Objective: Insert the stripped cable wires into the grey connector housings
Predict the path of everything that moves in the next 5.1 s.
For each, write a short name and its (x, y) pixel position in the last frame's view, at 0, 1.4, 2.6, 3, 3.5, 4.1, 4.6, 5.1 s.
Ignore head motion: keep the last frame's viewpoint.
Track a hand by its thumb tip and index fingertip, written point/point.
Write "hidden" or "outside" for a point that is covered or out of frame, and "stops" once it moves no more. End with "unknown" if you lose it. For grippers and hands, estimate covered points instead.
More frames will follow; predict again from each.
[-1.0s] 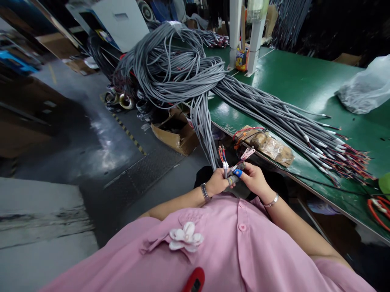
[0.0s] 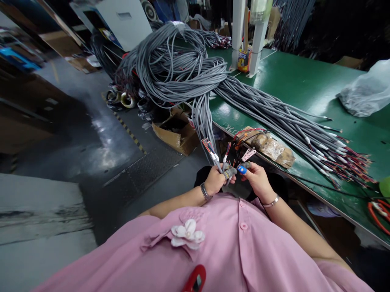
bunch of grey cables with stripped wires: (219, 166) (217, 166) (222, 162) (225, 160) (225, 160) (224, 160) stops
right hand: (240, 169)/(241, 171) (242, 169)/(243, 171) (255, 150)/(244, 156) (255, 150)/(247, 153) stops

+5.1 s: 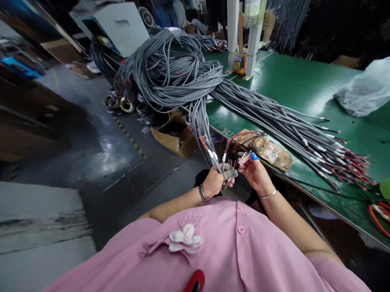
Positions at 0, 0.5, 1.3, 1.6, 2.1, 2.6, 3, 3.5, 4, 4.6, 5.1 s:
bunch of grey cables with stripped wires: (218, 165) (219, 165) (217, 164) (217, 165) (214, 166) (216, 166) (217, 166) (217, 172) (218, 169) (220, 173) (214, 170)
left hand: (236, 170)/(233, 176) (237, 170)/(233, 176) (236, 170)/(232, 174) (236, 169)/(232, 174) (233, 170)/(230, 174) (236, 168)/(232, 173) (235, 169)/(232, 173) (235, 177)/(231, 180) (235, 177)/(231, 179) (237, 182)/(234, 184) (231, 172)/(230, 177)
right hand: (252, 154)/(242, 157) (251, 154)/(244, 156) (252, 154)/(242, 158) (251, 153)/(244, 156) (252, 154)/(243, 157) (252, 154)/(243, 157) (253, 153)/(244, 157) (239, 173)/(240, 173) (242, 174)/(240, 172) (234, 176)/(235, 177) (236, 173)/(237, 174)

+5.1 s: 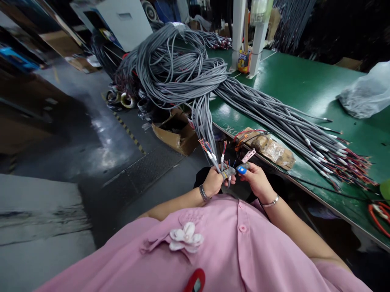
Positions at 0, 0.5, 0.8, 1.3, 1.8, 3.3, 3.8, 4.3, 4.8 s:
bunch of grey cables with stripped wires: (218, 166) (221, 163) (222, 163) (222, 163) (218, 162) (217, 165) (231, 174) (237, 188) (202, 186)
left hand: (234, 169)/(233, 174) (239, 167)/(238, 172) (240, 167)/(239, 172) (241, 170)/(239, 174) (236, 166)/(236, 169) (234, 171)/(233, 173) (244, 184)/(244, 180) (241, 198)/(242, 191) (216, 189)/(224, 183)
right hand: (239, 170)/(240, 171) (256, 150)/(247, 156) (254, 151)/(248, 157) (257, 151)/(247, 155) (254, 152)/(247, 156) (262, 160)/(250, 162) (256, 178)/(253, 173) (247, 195)/(245, 190) (265, 182)/(264, 181)

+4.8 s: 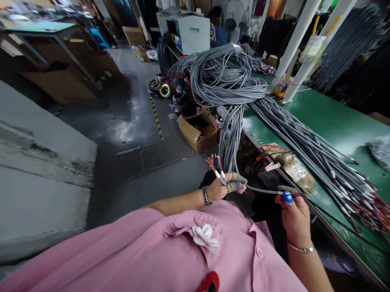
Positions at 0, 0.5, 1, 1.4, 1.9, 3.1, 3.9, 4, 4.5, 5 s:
bunch of grey cables with stripped wires: (224, 179) (236, 168) (246, 176) (242, 173) (243, 171) (237, 169) (243, 160) (248, 161) (254, 162) (256, 165)
left hand: (240, 185)/(246, 183) (253, 178)/(255, 176) (262, 187)/(255, 190) (258, 184)/(252, 189) (257, 187)/(252, 192) (252, 177)/(248, 184) (257, 171)/(252, 177) (261, 174)/(256, 179) (265, 174)/(261, 179) (266, 178)/(261, 183)
right hand: (286, 196)/(284, 195) (257, 190)/(254, 191) (264, 183)/(262, 183) (260, 178)/(256, 179) (260, 176)/(255, 177) (258, 178)/(257, 181) (280, 176)/(270, 179) (284, 173)/(271, 175) (281, 165)/(271, 167) (285, 165)/(270, 167)

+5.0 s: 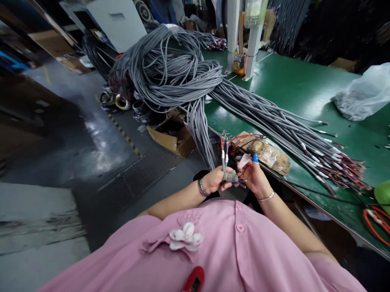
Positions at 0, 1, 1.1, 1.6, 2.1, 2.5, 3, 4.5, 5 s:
bunch of grey cables with stripped wires: (225, 166) (222, 166) (221, 166) (218, 166) (219, 166) (219, 166) (215, 167) (215, 171) (215, 168)

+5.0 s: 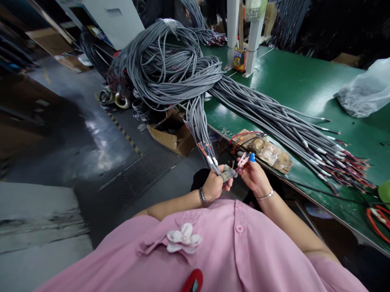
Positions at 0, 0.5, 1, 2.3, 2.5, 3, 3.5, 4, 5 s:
bunch of grey cables with stripped wires: (215, 167) (217, 169) (223, 174) (214, 172) (213, 171) (212, 170) (213, 170) (211, 170) (219, 164)
left hand: (234, 171)/(232, 176) (234, 174)/(233, 180) (239, 184)/(234, 188) (232, 176)/(230, 182) (232, 175)/(229, 182) (230, 173)/(227, 179) (230, 173)/(227, 178) (230, 172)/(227, 179) (236, 172)/(233, 176)
right hand: (250, 156)/(243, 158) (254, 156)/(242, 161) (238, 177)/(238, 179) (239, 176)/(238, 178) (239, 177)/(239, 179) (236, 183)/(238, 184) (236, 176)/(237, 175) (236, 176)/(238, 178) (250, 156)/(242, 158)

